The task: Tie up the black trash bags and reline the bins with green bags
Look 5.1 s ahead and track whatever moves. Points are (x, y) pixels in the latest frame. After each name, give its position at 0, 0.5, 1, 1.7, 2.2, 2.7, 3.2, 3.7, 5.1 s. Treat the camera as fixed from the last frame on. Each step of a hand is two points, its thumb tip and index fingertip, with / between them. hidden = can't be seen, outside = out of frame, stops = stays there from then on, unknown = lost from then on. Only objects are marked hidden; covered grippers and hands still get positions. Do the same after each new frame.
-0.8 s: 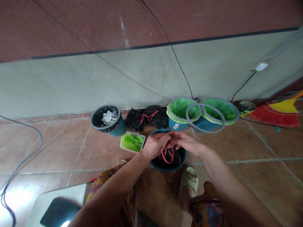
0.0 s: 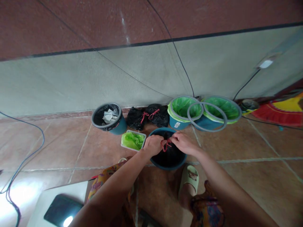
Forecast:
left hand: (167, 141)/(162, 146) (165, 127)/(163, 139) (156, 122)/(171, 132) (163, 136)/(168, 135) (160, 139)/(165, 135) (167, 137)/(169, 141) (168, 137)/(168, 143) (167, 141)/(168, 142) (163, 146)/(162, 144)
right hand: (171, 138)/(174, 144) (171, 133)/(177, 142) (172, 137)/(178, 145) (163, 139)/(167, 142) (164, 132)/(165, 138) (171, 129)/(170, 131) (168, 136)/(167, 137) (173, 144)/(173, 148) (168, 152)/(167, 138)

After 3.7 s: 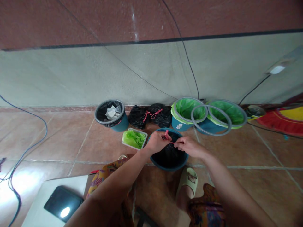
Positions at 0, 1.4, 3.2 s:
black trash bag with red drawstring: (169, 153) (168, 150) (146, 108)
left hand: (170, 141)/(171, 143) (164, 147)/(164, 144) (143, 124)/(140, 114)
right hand: (175, 145)/(175, 149) (170, 153)/(169, 138) unknown

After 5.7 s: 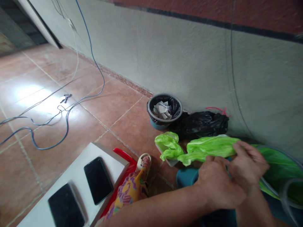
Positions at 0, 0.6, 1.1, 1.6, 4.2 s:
green plastic bin liner: (211, 149) outside outside outside (226, 226)
right hand: (235, 142)/(238, 142) outside outside outside (233, 188)/(231, 193)

